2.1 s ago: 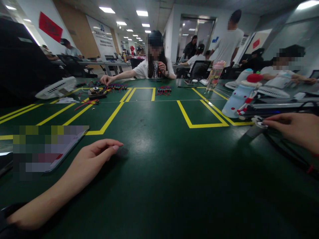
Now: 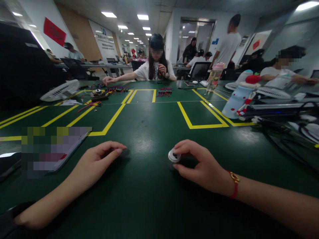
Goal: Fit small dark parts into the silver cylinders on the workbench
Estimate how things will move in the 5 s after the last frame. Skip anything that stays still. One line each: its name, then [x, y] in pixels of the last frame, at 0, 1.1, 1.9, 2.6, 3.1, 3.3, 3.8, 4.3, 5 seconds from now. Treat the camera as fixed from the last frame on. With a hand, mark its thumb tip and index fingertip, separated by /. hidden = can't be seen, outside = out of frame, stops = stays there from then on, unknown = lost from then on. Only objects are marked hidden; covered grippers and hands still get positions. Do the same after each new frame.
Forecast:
silver metal cylinder: [173, 158] [179, 156] [253, 131] [253, 131] [253, 131] [253, 131] [252, 132] [226, 128] [179, 159]
small dark ring-shaped part: [174, 154] [168, 165] [168, 165] hidden hidden hidden hidden hidden [178, 155]
left hand: [124, 149]/[125, 149] [161, 153]/[163, 150] [125, 145]/[125, 147] [128, 147]/[128, 150] [128, 148]/[127, 151] [127, 148]/[127, 151] [127, 149]/[128, 152] [130, 148]/[130, 152] [179, 152]/[181, 153]
right hand: [178, 168]/[175, 156] [180, 165]/[176, 149] [187, 164]/[183, 149] [263, 124]/[264, 125] [257, 125]/[260, 123] [258, 125]/[261, 125] [254, 129]/[262, 126] [228, 132]/[232, 122] [179, 170]/[178, 145]

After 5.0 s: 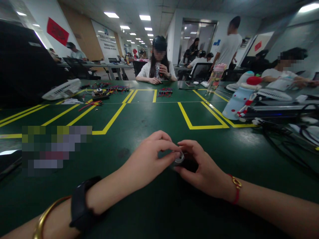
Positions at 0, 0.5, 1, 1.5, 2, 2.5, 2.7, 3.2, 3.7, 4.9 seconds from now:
silver metal cylinder: [178, 159] [179, 157] [250, 132] [254, 133] [254, 133] [254, 133] [254, 133] [254, 133] [254, 133] [177, 160]
small dark ring-shaped part: [178, 155] [171, 165] [169, 164] [169, 164] hidden hidden hidden hidden hidden hidden
left hand: [178, 152]/[181, 153] [171, 165]/[173, 165] [118, 143]/[120, 143] [122, 145]/[122, 147] [124, 147]/[124, 149] [123, 148]/[123, 149] [123, 148]/[124, 150] [123, 148]/[123, 150] [123, 149]/[125, 151] [124, 152]/[126, 153]
right hand: [179, 170]/[177, 145] [179, 168]/[175, 151] [243, 131]/[248, 124] [173, 172]/[169, 160] [255, 124]/[257, 124] [259, 125]/[265, 126] [258, 125]/[263, 126] [262, 125]/[266, 127] [258, 126]/[263, 126] [181, 169]/[176, 155]

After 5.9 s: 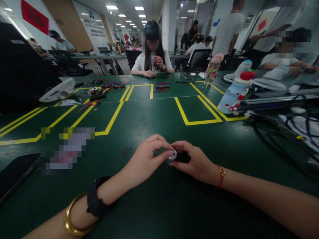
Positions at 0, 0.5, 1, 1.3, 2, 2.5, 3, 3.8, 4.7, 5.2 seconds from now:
silver metal cylinder: [172, 156] [179, 151] [243, 127] [242, 127] [242, 127] [242, 127] [242, 127] [242, 127] [169, 153] [178, 150]
small dark ring-shaped part: [173, 153] [168, 162] [168, 161] [168, 161] [218, 136] [247, 121] [247, 122] [247, 121] [168, 150] [166, 153]
left hand: [170, 151]/[173, 152] [167, 160]/[171, 155] [118, 148]/[122, 146] [122, 150]/[124, 150] [123, 149]/[126, 150] [123, 149]/[126, 150] [123, 149]/[125, 150] [123, 150]/[125, 150] [162, 148]/[167, 147] [164, 152]/[167, 152]
right hand: [173, 166]/[171, 148] [181, 157]/[179, 143] [238, 129]/[247, 120] [199, 150]/[196, 136] [236, 114]/[238, 115] [248, 117]/[249, 119] [249, 121]/[249, 122] [248, 121]/[247, 121] [168, 165]/[166, 141] [176, 160]/[173, 146]

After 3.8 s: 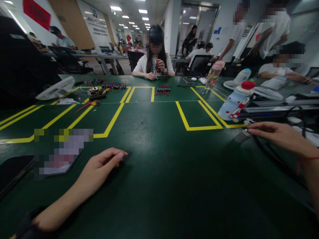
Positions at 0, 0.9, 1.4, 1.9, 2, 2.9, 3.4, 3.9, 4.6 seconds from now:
silver metal cylinder: [244, 135] [171, 161] [180, 158] [224, 132] [238, 130] [240, 132] [240, 132] [240, 132] [231, 131]
small dark ring-shaped part: [248, 129] [170, 158] [169, 160] [170, 165] [170, 165] hidden hidden hidden hidden
left hand: [124, 155]/[126, 155] [165, 156]/[170, 154] [167, 159]/[169, 159] [143, 157]/[147, 150] [129, 154]/[133, 149] [128, 156]/[130, 156] [127, 159]/[129, 157] stops
right hand: [249, 130]/[248, 129] [170, 173]/[169, 148] [178, 168]/[175, 153] [219, 136]/[222, 128] [230, 133]/[235, 127] [224, 129]/[221, 127] [246, 127]/[245, 127] [245, 127]/[247, 128] [230, 134]/[235, 127]

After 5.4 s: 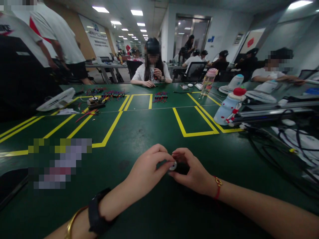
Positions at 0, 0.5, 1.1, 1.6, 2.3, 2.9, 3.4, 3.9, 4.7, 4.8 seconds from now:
silver metal cylinder: [172, 166] [172, 167] [205, 143] [239, 140] [239, 140] [239, 140] [231, 136] [169, 166] [171, 168] [172, 168]
small dark ring-shaped part: [173, 163] [171, 163] [165, 176] [165, 176] hidden hidden hidden [170, 163] [162, 169] [164, 174]
left hand: [170, 162]/[174, 164] [169, 163]/[172, 164] [150, 170]/[154, 163] [113, 163]/[115, 159] [116, 163]/[118, 162] [117, 165]/[119, 164] [119, 165]/[121, 165] [158, 165]/[163, 162] [161, 168]/[164, 170] [162, 173]/[164, 174]
right hand: [172, 175]/[172, 155] [173, 177]/[169, 158] [206, 147]/[205, 137] [223, 145]/[229, 132] [241, 133]/[242, 133] [244, 135]/[248, 135] [228, 139]/[233, 132] [171, 176]/[168, 160] [173, 178]/[170, 164] [173, 178]/[170, 164]

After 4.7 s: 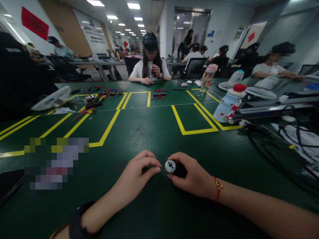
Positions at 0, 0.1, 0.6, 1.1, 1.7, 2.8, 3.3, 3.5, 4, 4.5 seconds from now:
silver metal cylinder: [170, 167] [171, 167] [224, 138] [233, 138] [233, 138] [233, 138] [204, 145] [166, 166] [165, 167] [189, 147]
left hand: [160, 167]/[163, 168] [160, 171]/[163, 173] [120, 161]/[121, 158] [117, 158]/[119, 156] [120, 161]/[121, 161] [119, 162]/[120, 161] [124, 160]/[126, 160] [140, 160]/[144, 161] [161, 163]/[165, 163] [153, 170]/[157, 164]
right hand: [172, 177]/[168, 163] [172, 177]/[168, 163] [221, 142]/[225, 134] [196, 159]/[195, 147] [229, 129]/[231, 126] [238, 136]/[239, 132] [206, 151]/[206, 137] [170, 175]/[165, 159] [164, 178]/[163, 162] [191, 154]/[191, 141]

